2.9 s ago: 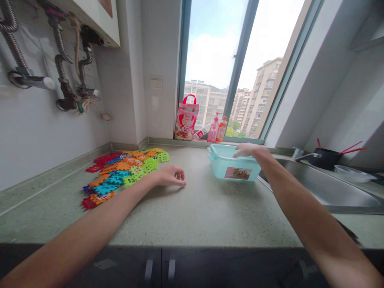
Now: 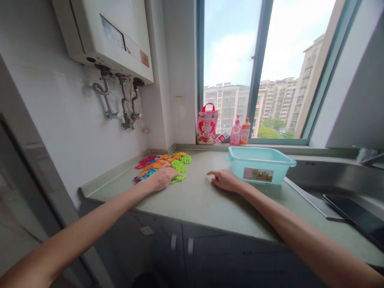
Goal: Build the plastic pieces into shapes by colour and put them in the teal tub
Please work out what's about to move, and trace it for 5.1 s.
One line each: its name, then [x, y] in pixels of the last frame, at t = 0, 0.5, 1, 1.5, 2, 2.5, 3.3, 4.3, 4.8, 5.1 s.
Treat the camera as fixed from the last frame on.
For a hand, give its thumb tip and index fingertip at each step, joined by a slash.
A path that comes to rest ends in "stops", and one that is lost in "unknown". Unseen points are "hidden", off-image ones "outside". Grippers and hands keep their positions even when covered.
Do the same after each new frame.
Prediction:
bunch of lime green plastic pieces: [178, 170] [192, 175] [194, 171] [194, 171] [194, 171] [194, 171] [194, 171] [195, 170] [194, 171] [194, 175]
left hand: [171, 178]/[179, 177] [189, 164]/[186, 163] [196, 164]/[193, 163] [189, 162]/[184, 159] [184, 156]/[187, 156] [181, 165]/[183, 163] [187, 159]/[191, 154] [196, 163]/[197, 160] [182, 161]/[182, 158] [186, 166]/[193, 165]
right hand: [214, 180]/[207, 175] [215, 181]/[208, 174] [216, 183]/[209, 178] [216, 184]/[210, 180] [216, 184]/[210, 182] [217, 184]/[210, 182] [218, 183]/[210, 182] [211, 178]/[208, 167] [201, 165]/[203, 158] [203, 173]/[200, 168]

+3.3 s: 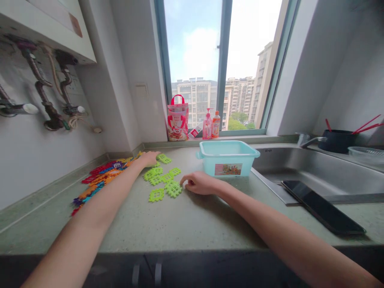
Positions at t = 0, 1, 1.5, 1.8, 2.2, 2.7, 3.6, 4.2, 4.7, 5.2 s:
bunch of lime green plastic pieces: [160, 176] [161, 177] [160, 178] [161, 183] [169, 191] [168, 191] [168, 191] [168, 191] [167, 188] [166, 187]
left hand: [157, 161]/[161, 154] [165, 166]/[167, 162] [149, 165]/[150, 161] [155, 170]/[164, 168] [169, 177]/[171, 175] [165, 171]/[166, 163] [148, 188]/[151, 177] [161, 187]/[161, 181] [161, 190]/[162, 182] [162, 197]/[165, 182]
right hand: [189, 186]/[181, 186] [182, 182]/[178, 169] [171, 167]/[175, 158] [174, 176]/[170, 171] [182, 181]/[178, 178] [192, 178]/[186, 176] [187, 183]/[186, 184] [183, 173]/[182, 172] [178, 186]/[175, 180] [175, 185]/[171, 178]

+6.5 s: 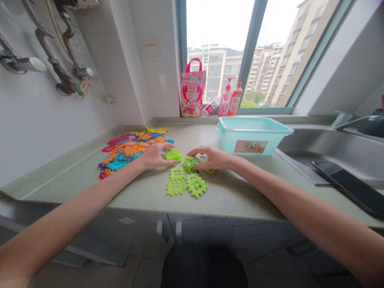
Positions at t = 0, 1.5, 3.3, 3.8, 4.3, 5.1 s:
bunch of lime green plastic pieces: [182, 160] [192, 151] stops
lime green window tile: [210, 170] [210, 170] [210, 170] [212, 165] [203, 142] [196, 145]
lime green plastic tile: hidden hidden [178, 156] [176, 154] [180, 150] [178, 147]
left hand: [177, 162]/[175, 148] [189, 161]/[189, 154] [181, 164]/[183, 154] [177, 159]/[176, 153] [184, 155]/[181, 149] [181, 149]/[178, 146]
right hand: [195, 168]/[187, 158] [205, 153]/[202, 147] [198, 155]/[198, 146] [220, 169]/[221, 163] [204, 147]/[207, 149] [200, 150]/[201, 145]

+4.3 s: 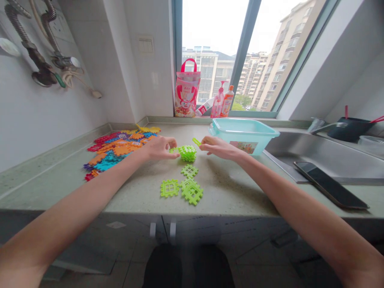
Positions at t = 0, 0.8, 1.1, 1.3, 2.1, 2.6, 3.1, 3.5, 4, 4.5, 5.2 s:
lime green plastic tile: [192, 192] [192, 192] [192, 192] [192, 192] [192, 192] [192, 192] [192, 192] [192, 192] [192, 192] [189, 185] [195, 143]
lime green window tile: [197, 142] [190, 146] [188, 148] hidden hidden hidden hidden hidden hidden hidden hidden
lime green plastic tile: [190, 171] [190, 171] [190, 171] [190, 171] [194, 145] [189, 148] hidden hidden hidden hidden hidden
lime green plastic tile: [174, 150] [172, 147] [173, 139] [186, 144] hidden hidden hidden hidden hidden hidden hidden
left hand: [178, 155]/[175, 149] [175, 149]/[172, 146] [180, 143]/[177, 137] [189, 149]/[188, 140] [180, 155]/[177, 150] [186, 159]/[180, 151] [186, 158]/[186, 151] [188, 158]/[188, 147] [185, 161]/[185, 147] [181, 153]/[181, 144] [180, 144]/[182, 144]
right hand: [199, 147]/[201, 149] [195, 150]/[195, 145] [194, 149]/[195, 144] [197, 146]/[198, 146] [197, 152]/[197, 145] [194, 157]/[190, 144] [195, 157]/[190, 145] [196, 151]/[193, 144] [195, 166]/[189, 156] [197, 194]/[185, 180] [193, 151]/[195, 142]

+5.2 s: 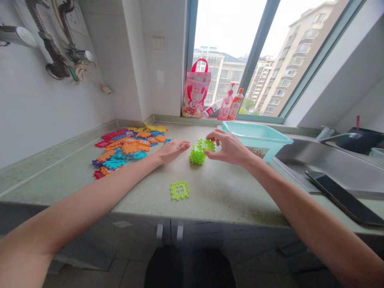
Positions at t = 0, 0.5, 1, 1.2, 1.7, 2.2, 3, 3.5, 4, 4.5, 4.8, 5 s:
bunch of lime green plastic pieces: [197, 155] [197, 155] [197, 155] [197, 155] [197, 155] [200, 152] [202, 150] [201, 150] [201, 151] [200, 151] [202, 147] [209, 135]
lime green window tile: [179, 190] [179, 190] [179, 190] [180, 190] [198, 143] [201, 144] [197, 143] [197, 143] [198, 144] [197, 144] [200, 140] [207, 129]
left hand: [190, 145]/[191, 145] [188, 143]/[191, 145] [186, 140]/[189, 147] [185, 139]/[189, 146] [186, 139]/[189, 145] [193, 158]/[191, 144] [196, 160]/[198, 150] [196, 162]/[196, 151] [194, 162]/[197, 147] [194, 165]/[195, 141] [192, 151]/[193, 140] [185, 137]/[188, 137]
right hand: [205, 153]/[206, 143] [202, 146]/[203, 137] [188, 186]/[180, 172] [184, 197]/[176, 189] [204, 143]/[201, 140] [205, 154]/[203, 146] [203, 158]/[202, 159] [197, 165]/[197, 159] [198, 164]/[196, 157] [199, 163]/[201, 162] [200, 159]/[201, 157] [205, 149]/[207, 150]

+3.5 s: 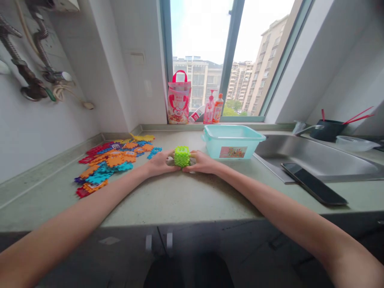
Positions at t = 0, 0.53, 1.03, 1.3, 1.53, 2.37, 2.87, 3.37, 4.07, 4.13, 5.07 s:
bunch of lime green plastic pieces: [182, 157] [182, 158] [181, 158] [183, 154] [187, 142] [229, 115] hidden hidden hidden hidden hidden
lime green window tile: [182, 150] [183, 150] [182, 150] [184, 146] [189, 135] hidden hidden hidden hidden hidden hidden
left hand: [180, 168]/[181, 157] [179, 169]/[182, 153] [179, 171]/[179, 148] [175, 158]/[177, 147] [167, 146]/[173, 145] [169, 150]/[174, 148] [174, 155]/[177, 156] [170, 156]/[172, 155] [152, 149]/[154, 146] [143, 145]/[144, 145] [135, 145]/[133, 141]
right hand: [183, 171]/[183, 165] [183, 170]/[182, 164] [184, 169]/[187, 167] [185, 165]/[186, 163] [188, 154]/[192, 155] [222, 127]/[228, 131] [242, 151]/[241, 151] [180, 157]/[185, 161] [184, 164]/[186, 165] stops

